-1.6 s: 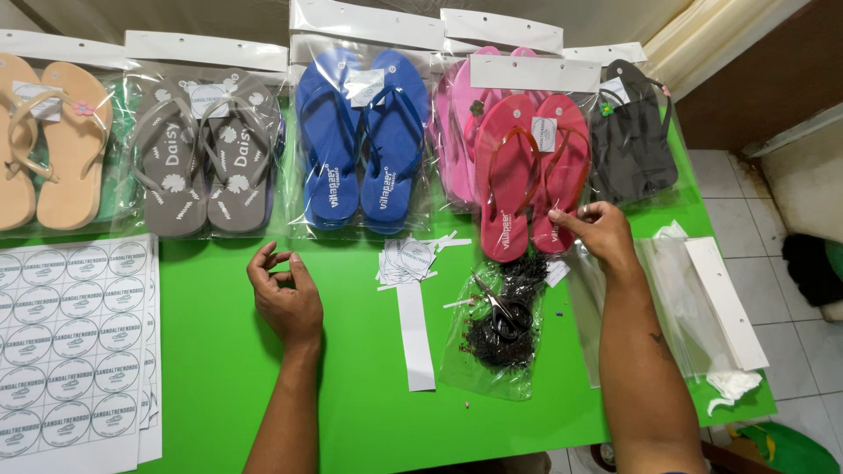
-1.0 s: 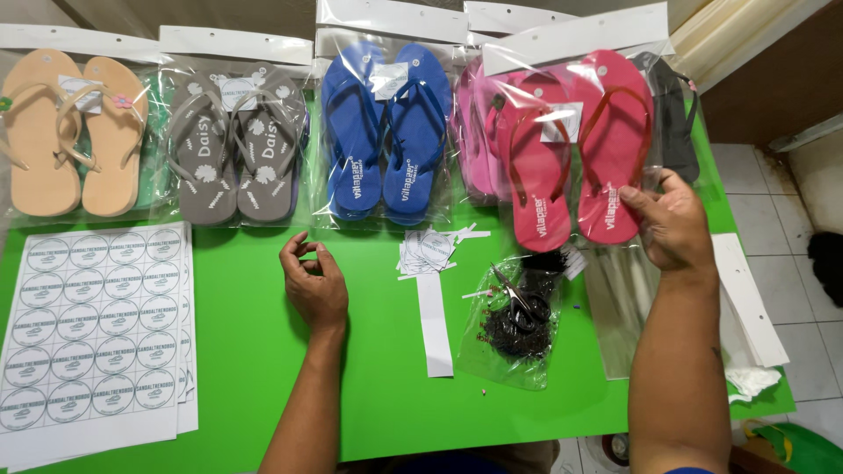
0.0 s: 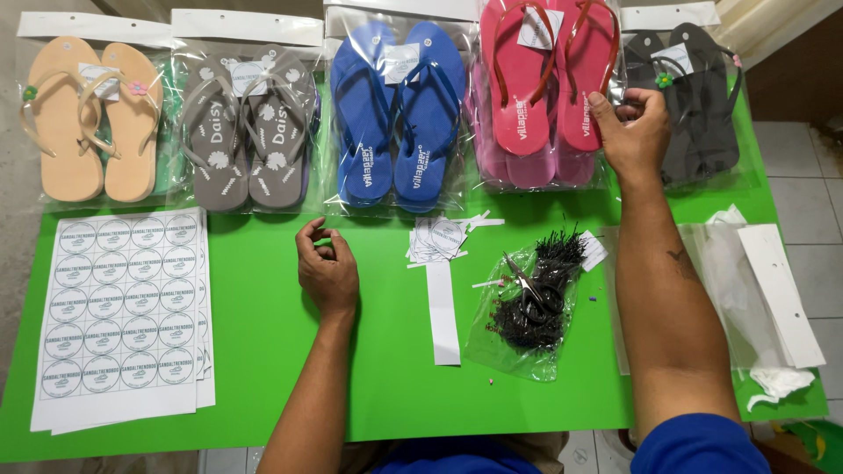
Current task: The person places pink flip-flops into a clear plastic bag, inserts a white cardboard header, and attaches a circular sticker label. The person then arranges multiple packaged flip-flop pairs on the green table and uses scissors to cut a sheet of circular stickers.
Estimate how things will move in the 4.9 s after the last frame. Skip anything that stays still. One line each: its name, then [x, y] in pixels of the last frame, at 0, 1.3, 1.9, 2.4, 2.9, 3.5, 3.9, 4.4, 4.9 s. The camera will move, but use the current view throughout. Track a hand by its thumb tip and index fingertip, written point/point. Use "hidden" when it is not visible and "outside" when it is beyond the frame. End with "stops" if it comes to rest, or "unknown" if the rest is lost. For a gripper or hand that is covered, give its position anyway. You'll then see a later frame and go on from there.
sheet of circular stickers: [121, 312] [121, 312] [121, 312] [121, 312] [121, 312] [103, 316] stops
left hand: [335, 233]/[319, 221] [439, 287]/[425, 250] [185, 276]/[165, 262] [185, 251]/[153, 241] [203, 234]/[180, 213] [171, 231]/[166, 217] [165, 231]/[161, 225] [157, 227]/[145, 213] [183, 228]/[123, 211]
right hand: [592, 99]/[628, 97] [548, 345]/[568, 328] [562, 347]/[577, 333] [563, 346]/[576, 333] stops

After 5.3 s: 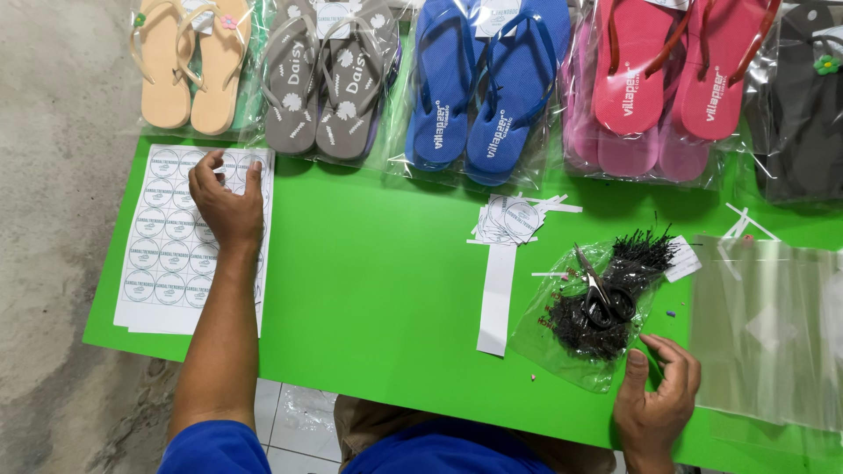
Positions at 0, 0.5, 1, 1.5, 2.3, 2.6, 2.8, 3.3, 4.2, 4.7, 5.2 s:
sheet of circular stickers: [195, 236] [184, 230] [244, 214] [473, 216] [472, 243] [469, 272] [429, 186] [397, 170] [410, 169] [401, 178] [448, 302]
small black-handled scissors: [599, 292] [599, 292] [599, 292] [599, 292] [599, 292] [599, 292] [599, 292] [599, 292] [591, 298] [623, 298] [587, 237]
left hand: [258, 166]/[224, 156] [161, 168]/[177, 175] [252, 170]/[253, 169] [404, 192]/[356, 150] [428, 202]/[433, 211] [432, 224]/[436, 227] [392, 178]/[398, 185] [367, 173]/[369, 159] [389, 182]/[381, 173] [384, 179]/[387, 173] [434, 246]/[449, 236]
right hand: [633, 350]/[645, 345] [633, 353]/[647, 345] [484, 334]/[502, 309] [528, 229]/[515, 235] [563, 220]/[554, 221] [585, 227]/[558, 226] [540, 247]/[528, 237] [635, 238]/[621, 234] [588, 311]/[612, 305] [614, 313]/[631, 300] [561, 239]/[590, 220]

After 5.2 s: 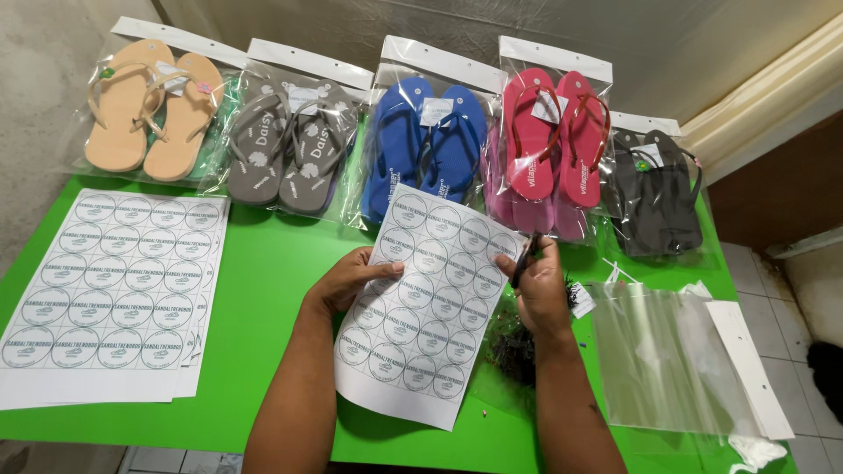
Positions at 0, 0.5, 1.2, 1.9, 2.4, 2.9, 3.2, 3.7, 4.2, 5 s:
sheet of circular stickers: [428, 303] [454, 245] [440, 206] [416, 182] [405, 196] [387, 203] [398, 210] [385, 221] [388, 210] [390, 210]
small black-handled scissors: [526, 257] [566, 262] [549, 262] [514, 268] [512, 268] [527, 268] [515, 265] [524, 272] [519, 267] [512, 265]
left hand: [400, 266]/[408, 263] [361, 240]/[361, 220] [350, 229]/[354, 214] [428, 261]/[427, 246] [439, 266]/[441, 265] [422, 251]/[432, 253] [437, 264]/[442, 263] [442, 267]/[447, 267] [359, 233]/[350, 222] [428, 262]/[430, 264]
right hand: [507, 258]/[527, 243] [539, 252]/[569, 252] [524, 257]/[553, 257] [491, 265]/[513, 256] [484, 270]/[512, 260] [498, 266]/[504, 256] [489, 267]/[508, 257] [494, 271]/[496, 261] [489, 270]/[509, 262] [488, 266]/[506, 259]

